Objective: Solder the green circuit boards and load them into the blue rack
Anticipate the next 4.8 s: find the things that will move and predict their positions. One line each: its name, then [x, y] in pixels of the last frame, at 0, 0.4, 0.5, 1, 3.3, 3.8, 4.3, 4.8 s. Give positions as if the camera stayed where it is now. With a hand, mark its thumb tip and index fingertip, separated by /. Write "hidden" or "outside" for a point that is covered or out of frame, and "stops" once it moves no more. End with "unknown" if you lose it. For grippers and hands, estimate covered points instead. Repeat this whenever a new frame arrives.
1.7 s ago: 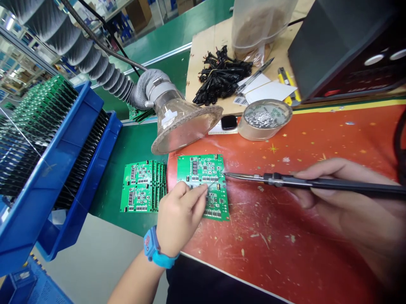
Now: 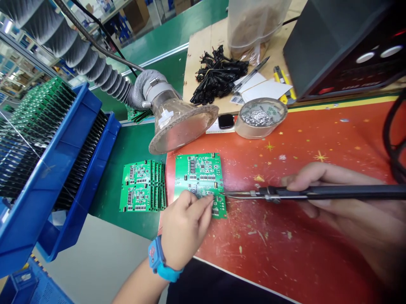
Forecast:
soldering iron: [314, 193] [317, 194] [321, 196] [323, 201] hidden [266, 208] [301, 187] [310, 184]
piece of solder wire: [216, 194] [217, 199] [217, 200] [218, 207] hidden hidden [155, 207] [162, 200]
left hand: [208, 205]/[212, 197] [204, 214]/[210, 198] [201, 220]/[211, 203] [207, 220]/[214, 208] [135, 218]/[115, 226] [240, 226]/[247, 221] [151, 220]/[153, 213] [155, 212]/[157, 206]
right hand: [305, 185]/[297, 192] [311, 186]/[302, 191] [317, 191]/[306, 193] [314, 197]/[298, 202] unknown

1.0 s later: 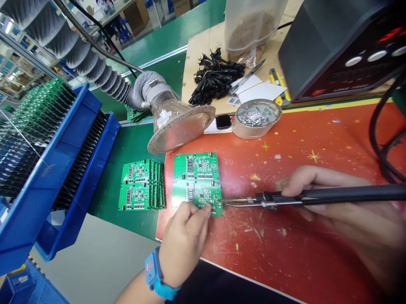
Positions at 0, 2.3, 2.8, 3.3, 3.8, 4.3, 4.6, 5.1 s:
soldering iron: [312, 197] hidden [260, 205] [293, 185] [302, 181] stops
piece of solder wire: [215, 204] hidden hidden [153, 205] [160, 198] stops
left hand: [204, 217]/[211, 206] [134, 217]/[114, 224] [236, 222]/[243, 218] [149, 217]/[152, 211] [154, 210]/[155, 204] [156, 207]/[157, 201] [155, 210]/[157, 203] [157, 207]/[160, 201]

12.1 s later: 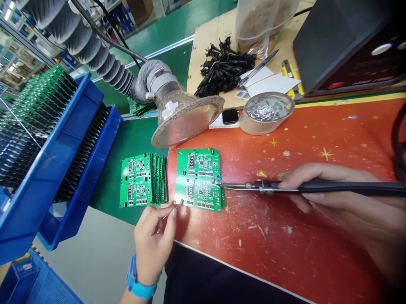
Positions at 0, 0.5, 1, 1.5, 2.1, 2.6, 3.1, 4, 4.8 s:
soldering iron: hidden [313, 188] [310, 196] [312, 196] [311, 197] [312, 198] [312, 199] [310, 200] [313, 195]
piece of solder wire: [179, 203] [181, 203] [182, 213] [182, 213] [186, 214] [189, 217] [189, 217] [190, 214] [192, 198]
left hand: [172, 214]/[174, 211] [175, 214]/[177, 210] [172, 223]/[175, 219] [174, 222]/[177, 218] [178, 223]/[181, 220] [180, 226]/[183, 224] [180, 226]/[183, 222] [181, 224]/[184, 220] [194, 207]/[188, 216]

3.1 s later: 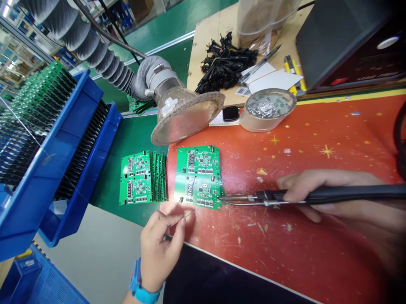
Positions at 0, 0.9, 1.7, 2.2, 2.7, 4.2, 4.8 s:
soldering iron: [312, 196] [310, 197] [313, 192] [305, 173] [299, 158] [315, 170] [319, 169]
green circuit board: [197, 177] [197, 177] [197, 177] [180, 185] [132, 177] stops
piece of solder wire: [188, 215] [190, 212] [192, 196] [181, 200] hidden hidden [196, 170]
left hand: [179, 223]/[182, 219] [181, 221]/[183, 218] [193, 205]/[188, 213] [174, 213]/[166, 222] [123, 198]/[123, 206] [196, 163]/[196, 163] [190, 181]/[192, 174]

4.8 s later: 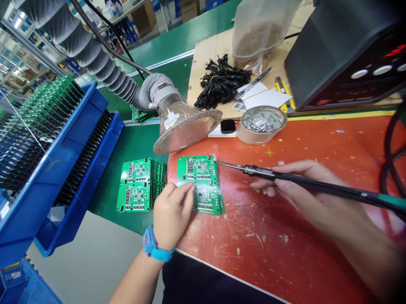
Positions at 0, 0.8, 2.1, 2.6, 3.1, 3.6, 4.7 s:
soldering iron: [310, 183] [308, 184] [306, 183] [304, 190] [304, 191] hidden [302, 196]
piece of solder wire: [197, 180] [202, 182] [205, 189] [211, 190] [213, 193] [210, 198] [214, 203]
left hand: [191, 191]/[193, 183] [196, 191]/[197, 184] [199, 198]/[200, 191] [202, 201]/[204, 195] [206, 204]/[207, 198] [201, 210]/[204, 200] [208, 213]/[212, 203]
right hand: [276, 178]/[278, 176] [278, 182]/[278, 179] [282, 181]/[282, 178] [280, 189]/[280, 189] [284, 189]/[283, 192] unknown

